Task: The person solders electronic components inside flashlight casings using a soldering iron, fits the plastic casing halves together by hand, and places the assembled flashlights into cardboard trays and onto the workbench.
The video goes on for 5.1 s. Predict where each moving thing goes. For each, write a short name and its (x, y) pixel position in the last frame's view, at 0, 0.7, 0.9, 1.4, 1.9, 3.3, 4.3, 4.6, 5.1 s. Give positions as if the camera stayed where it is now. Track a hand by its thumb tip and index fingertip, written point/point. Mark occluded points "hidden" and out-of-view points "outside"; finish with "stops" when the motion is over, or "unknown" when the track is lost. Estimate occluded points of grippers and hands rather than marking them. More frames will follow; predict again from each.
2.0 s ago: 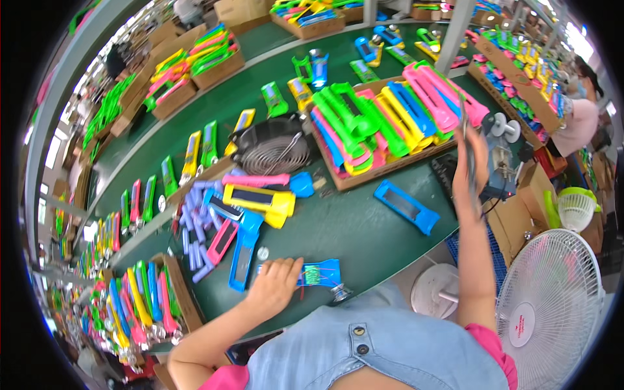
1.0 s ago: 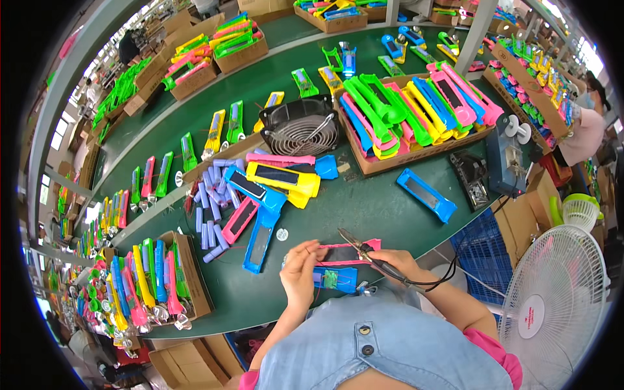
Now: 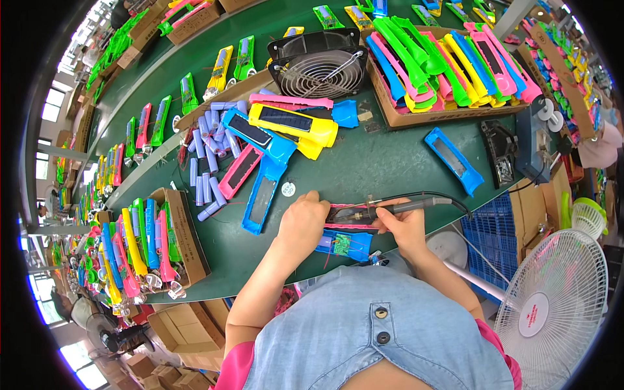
soldering iron: (398, 207) (411, 230) (409, 223) (409, 217) (385, 219) (401, 232) (389, 220) (417, 260) (416, 242)
pink casing half with solar panel: (349, 216) (358, 216) (360, 216) (359, 216) (335, 216) (333, 217) (337, 197) stops
blue casing half with circuit board: (338, 244) (338, 244) (338, 244) (338, 244) (338, 244) (338, 244) (339, 229) stops
left hand: (318, 217)/(322, 215) (316, 217)/(321, 215) (319, 214)/(321, 215) (351, 242)/(357, 234) (344, 225)/(349, 223) (338, 219)/(337, 219) (345, 236)/(345, 233) (344, 239)/(343, 236) (339, 238)/(338, 237)
right hand: (379, 209)/(378, 206) (398, 232)/(406, 217) (390, 233)/(406, 210) (388, 233)/(402, 204) (374, 238)/(380, 208) (384, 243)/(394, 221) (370, 241)/(379, 200) (393, 256)/(402, 247) (398, 241)/(404, 230)

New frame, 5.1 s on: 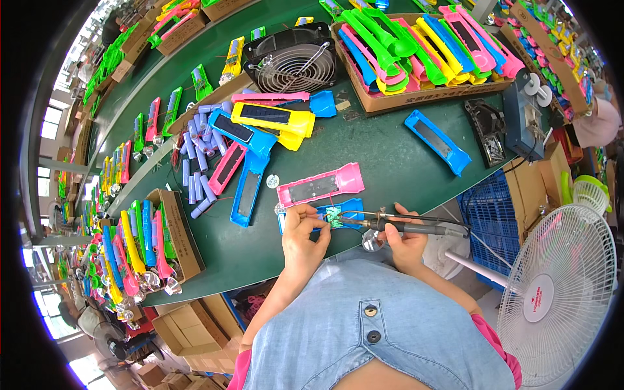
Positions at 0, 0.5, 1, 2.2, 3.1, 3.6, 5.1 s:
soldering iron: (405, 227) (405, 228) (409, 229) (405, 235) (427, 223) (541, 183) hidden
pink casing half with solar panel: (320, 186) (320, 186) (320, 186) (320, 186) (320, 186) (320, 186) outside
blue casing half with circuit board: (325, 215) (325, 215) (325, 215) (321, 217) (325, 215) (325, 217) outside
left hand: (325, 227)/(324, 225) (326, 226)/(324, 225) (326, 225)/(323, 223) (324, 239)/(330, 227) (327, 240)/(335, 227) (303, 240)/(292, 177) unknown
right hand: (386, 227)/(392, 215) (388, 231)/(393, 218) (394, 227)/(399, 218) (389, 234)/(397, 225) (412, 224)/(420, 209) (533, 171)/(538, 166) outside

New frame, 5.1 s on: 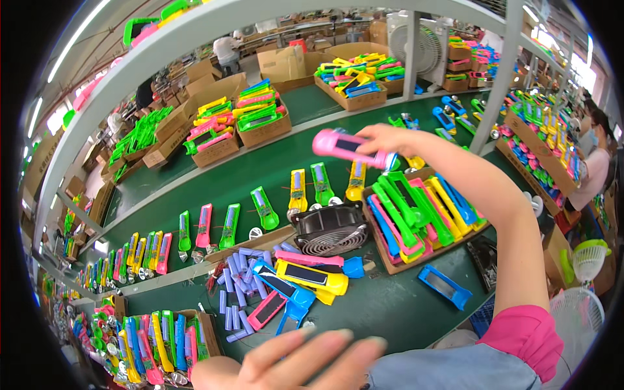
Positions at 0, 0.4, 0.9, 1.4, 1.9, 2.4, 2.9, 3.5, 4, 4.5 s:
blue casing half with circuit board: (375, 156) (361, 146) (366, 141) stops
green casing half with circuit board: hidden hidden (394, 150) (339, 167) (338, 157) (278, 163) (286, 172) (230, 333) (211, 343) (233, 338)
green casing half with circuit board: (321, 183) (321, 183) (321, 183) (321, 183) (321, 183) (321, 183) (278, 189) (222, 340) (208, 339) (221, 345)
left hand: (364, 372)/outside (320, 308)/(337, 313) (306, 363)/(302, 352) (312, 365)/(301, 355) (318, 363)/(305, 353) (327, 360)/(309, 346) (347, 367)/(337, 351) outside outside (144, 358)/(149, 356)
right hand: (357, 154)/(353, 149) (363, 154)/(366, 146) (392, 154)/(401, 146) (327, 181)/(345, 165) (339, 176)/(337, 171) (278, 179)/(280, 176) (286, 189)/(290, 181) (215, 352)/(229, 337) (201, 374)/(198, 350) (255, 361)/(270, 364)

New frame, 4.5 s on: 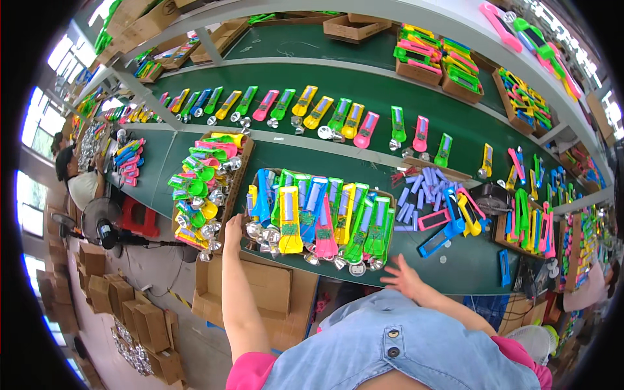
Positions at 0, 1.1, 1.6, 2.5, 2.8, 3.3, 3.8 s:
cardboard tray of colorful wired casings: (320, 214) (264, 206) (243, 205) (190, 189) (192, 191) (205, 188) (205, 188)
cardboard tray heaped with casings and reflectors: (210, 190) (210, 190) (193, 186) (156, 180) (157, 173) stops
empty cardboard tray: (249, 285) (249, 285) (249, 285) (249, 285) (249, 285) (249, 285) (243, 273)
left hand: (238, 214)/(241, 212) (272, 277)/(262, 277) (255, 277)/(244, 278) (201, 253)/(193, 252) (199, 253)/(196, 253) (270, 319)/(263, 318) (241, 302)/(242, 301)
right hand: (399, 255)/(391, 261) (333, 147)/(322, 164) (310, 152)/(299, 167) (239, 138)/(238, 149) (250, 169)/(251, 180) (229, 291)/(197, 290) (457, 277)/(415, 300)

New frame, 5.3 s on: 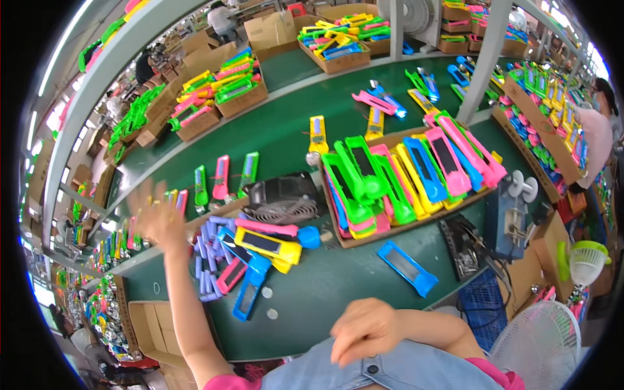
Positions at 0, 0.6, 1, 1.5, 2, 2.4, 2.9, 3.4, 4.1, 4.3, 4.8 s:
soldering iron: (485, 249) (485, 249) (485, 249) (485, 249) (485, 249) (490, 245) (422, 316) (341, 315) (339, 308) (338, 308) (343, 310)
pink casing half with circuit board: (221, 176) (223, 174) (210, 288) (292, 340) (297, 335) (297, 328) (296, 334) (296, 337) (304, 335) stops
blue casing half with solar panel: (408, 268) (407, 263) (420, 255) (328, 294) (319, 300) (319, 300) (319, 300) (323, 303) (318, 313) stops
left hand: (166, 204)/(159, 192) (227, 166)/(223, 150) (198, 265)/(184, 243) (265, 331)/(259, 329) (308, 337)/(309, 333) (311, 327)/(309, 323) (311, 343)/(309, 337) (288, 335)/(284, 333) (292, 317)/(294, 317) stops
right hand: (337, 360)/(333, 359) (408, 294)/(414, 280) (428, 281)/(429, 273) (347, 313)/(340, 311) (468, 263)/(483, 253) (488, 235)/(493, 230) (418, 301)/(423, 295) (341, 315)/(332, 306) (337, 306)/(337, 304) (335, 305)/(336, 303) (342, 308)/(342, 302)

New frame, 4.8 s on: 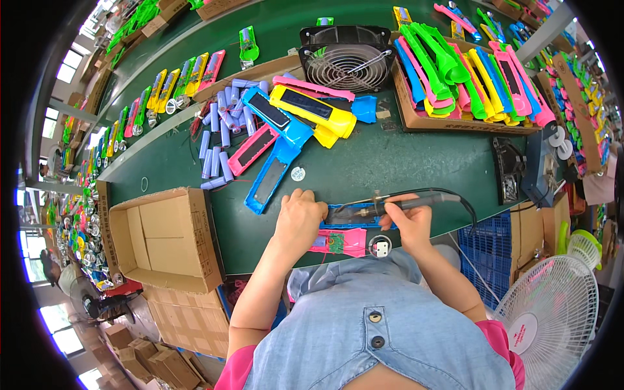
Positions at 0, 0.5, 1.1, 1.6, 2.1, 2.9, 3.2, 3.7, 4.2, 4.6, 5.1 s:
soldering iron: (402, 205) (418, 217) (417, 216) (408, 211) (433, 209) (427, 213) (399, 235) (391, 225) (410, 248) (422, 247) (416, 243)
pink casing half with circuit board: (331, 242) (331, 242) (331, 242) (326, 238) (326, 238) (326, 238) (326, 238) (339, 227) stops
blue casing half with solar panel: (348, 215) (357, 214) (355, 213) (348, 212) (338, 213) (338, 212) (337, 211) (337, 198) stops
left hand: (319, 216)/(320, 217) (319, 216)/(319, 216) (322, 237)/(328, 224) (347, 237)/(353, 228) (341, 216)/(342, 215) (339, 215)/(341, 214) (338, 214)/(340, 213) (321, 246)/(331, 233) (343, 239)/(346, 233) (341, 237)/(339, 234) (337, 237)/(334, 235)
right hand: (387, 207)/(387, 201) (395, 228)/(407, 205) (392, 230)/(404, 203) (385, 228)/(393, 199) (411, 214)/(418, 205) (401, 217)/(404, 207) (373, 246)/(386, 223) (366, 241)/(365, 205) (381, 253)/(392, 235) (402, 247)/(413, 235) (394, 243)/(402, 230)

